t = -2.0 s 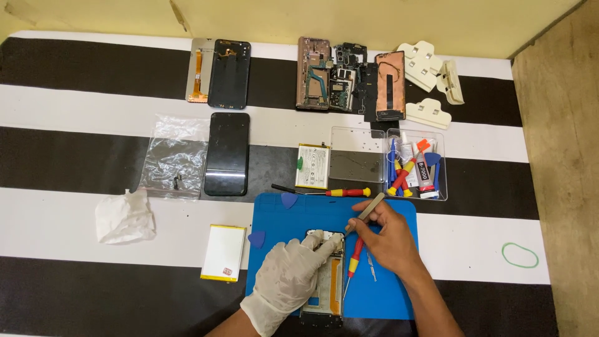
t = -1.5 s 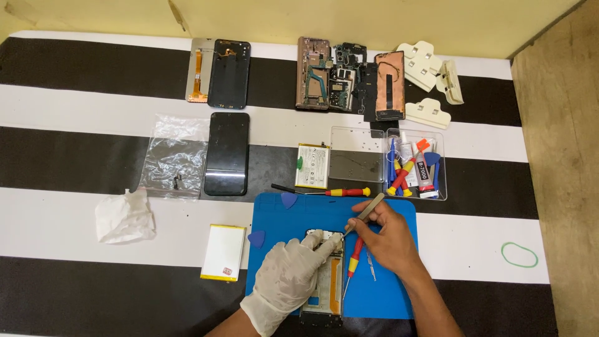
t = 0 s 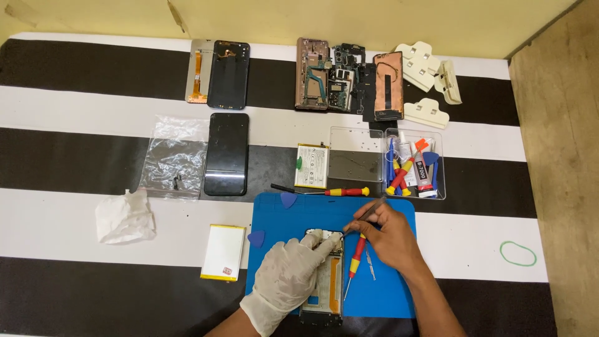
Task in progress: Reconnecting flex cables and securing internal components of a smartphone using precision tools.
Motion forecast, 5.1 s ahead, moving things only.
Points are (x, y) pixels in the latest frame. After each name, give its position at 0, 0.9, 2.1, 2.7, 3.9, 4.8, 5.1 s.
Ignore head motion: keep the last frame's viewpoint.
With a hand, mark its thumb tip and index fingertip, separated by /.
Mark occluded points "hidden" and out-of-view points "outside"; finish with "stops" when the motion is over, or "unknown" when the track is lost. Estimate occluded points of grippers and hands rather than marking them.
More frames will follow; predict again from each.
metal tweezers: (364, 216) (369, 215) (400, 213) (404, 212) (399, 216) (370, 217) (368, 216)
right hand: (352, 222)/(356, 217) (359, 219)/(361, 214) (387, 217)/(390, 207) (389, 219)/(392, 208) (382, 221)/(388, 214) (360, 222)/(364, 216) (354, 221)/(361, 216)

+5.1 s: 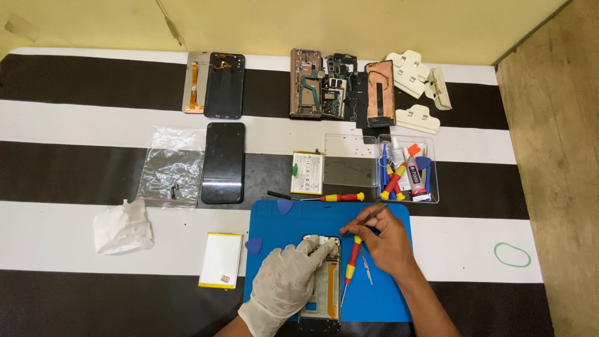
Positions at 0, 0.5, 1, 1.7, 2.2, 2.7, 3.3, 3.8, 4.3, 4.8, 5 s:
metal tweezers: (364, 221) (364, 221) (364, 221) (364, 221) (364, 222) (364, 222) (364, 221) (365, 221) (367, 219) (375, 219) (378, 218)
left hand: (322, 275)/(330, 243) (318, 265)/(327, 234) (319, 266)/(329, 236) (323, 267)/(333, 236) (319, 265)/(337, 237) (323, 267)/(329, 235) (324, 271)/(335, 235) (320, 263)/(336, 235) (335, 264)/(326, 236) (327, 267)/(333, 238) (330, 266)/(332, 238)
right hand: (350, 225)/(357, 221) (352, 224)/(356, 221) (351, 225)/(358, 223) (351, 226)/(357, 223) (351, 225)/(357, 223) (352, 224)/(357, 223) (350, 226)/(347, 226) (351, 224)/(357, 221) (354, 223)/(360, 220) (364, 222)/(369, 216) (364, 222)/(369, 214)

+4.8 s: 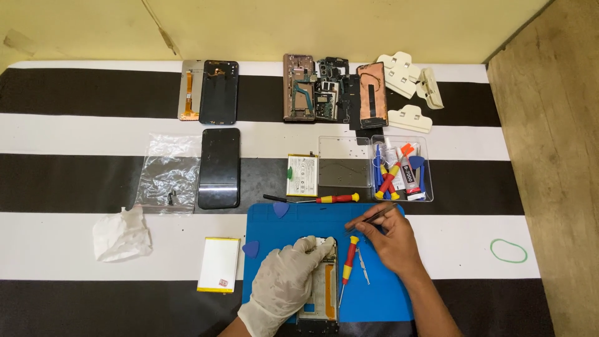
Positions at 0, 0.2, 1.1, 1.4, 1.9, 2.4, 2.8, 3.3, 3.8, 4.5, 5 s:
metal tweezers: (369, 219) (373, 218) (381, 203) (388, 211) (373, 201) stops
red and yellow precision screwdriver: (349, 261) (349, 261) (349, 261) (349, 261) (350, 263) (365, 266) (371, 250) (350, 229) (351, 231) (353, 230) (355, 228)
right hand: (359, 222)/(364, 216) (359, 222)/(364, 214) (372, 203)/(376, 196) (382, 214)/(398, 189) (340, 252)/(355, 239) (367, 272)/(375, 247) (370, 257)/(366, 245) (345, 234)/(341, 228) (347, 238)/(345, 220) (351, 239)/(366, 215) (352, 237)/(368, 215)

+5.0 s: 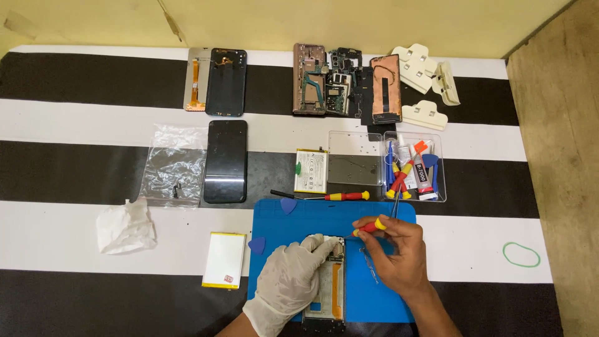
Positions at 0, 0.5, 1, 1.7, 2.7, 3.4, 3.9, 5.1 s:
red and yellow precision screwdriver: (366, 228) (369, 225) (372, 224) (376, 222) (381, 222) (377, 223) (380, 222) (380, 214)
right hand: (362, 238)/(380, 215) (364, 235)/(383, 214) (367, 233)/(389, 213) (371, 232)/(395, 211) (376, 228)/(402, 209) (373, 229)/(399, 213) (376, 229)/(403, 213) (377, 219)/(397, 198)

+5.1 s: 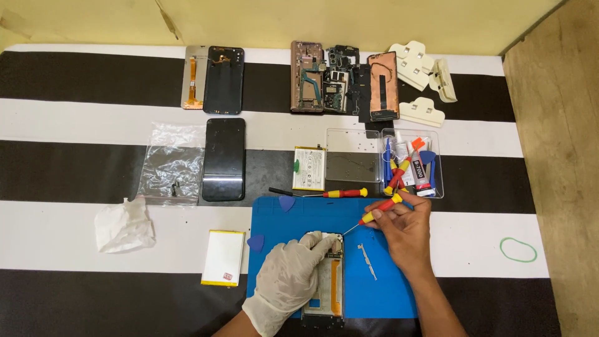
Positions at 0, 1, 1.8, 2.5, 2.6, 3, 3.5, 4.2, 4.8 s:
red and yellow precision screwdriver: (378, 211) (378, 212) (389, 209) (392, 209) (389, 210) (375, 209) (376, 209) (382, 207) (383, 208)
right hand: (376, 215)/(395, 194) (375, 215)/(394, 193) (386, 215)/(408, 196) (389, 215)/(412, 196) (386, 215)/(409, 194) (371, 214)/(391, 193) (371, 212)/(391, 191) (377, 212)/(400, 192) (379, 214)/(402, 194)

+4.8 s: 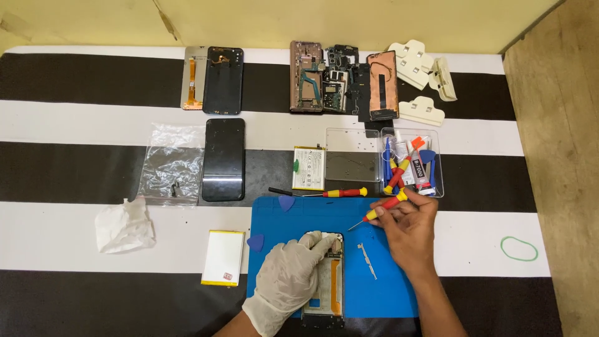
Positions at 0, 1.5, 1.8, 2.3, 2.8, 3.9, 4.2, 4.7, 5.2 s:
red and yellow precision screwdriver: (383, 207) (372, 205) stops
right hand: (379, 213)/(402, 194) (369, 212)/(388, 188) stops

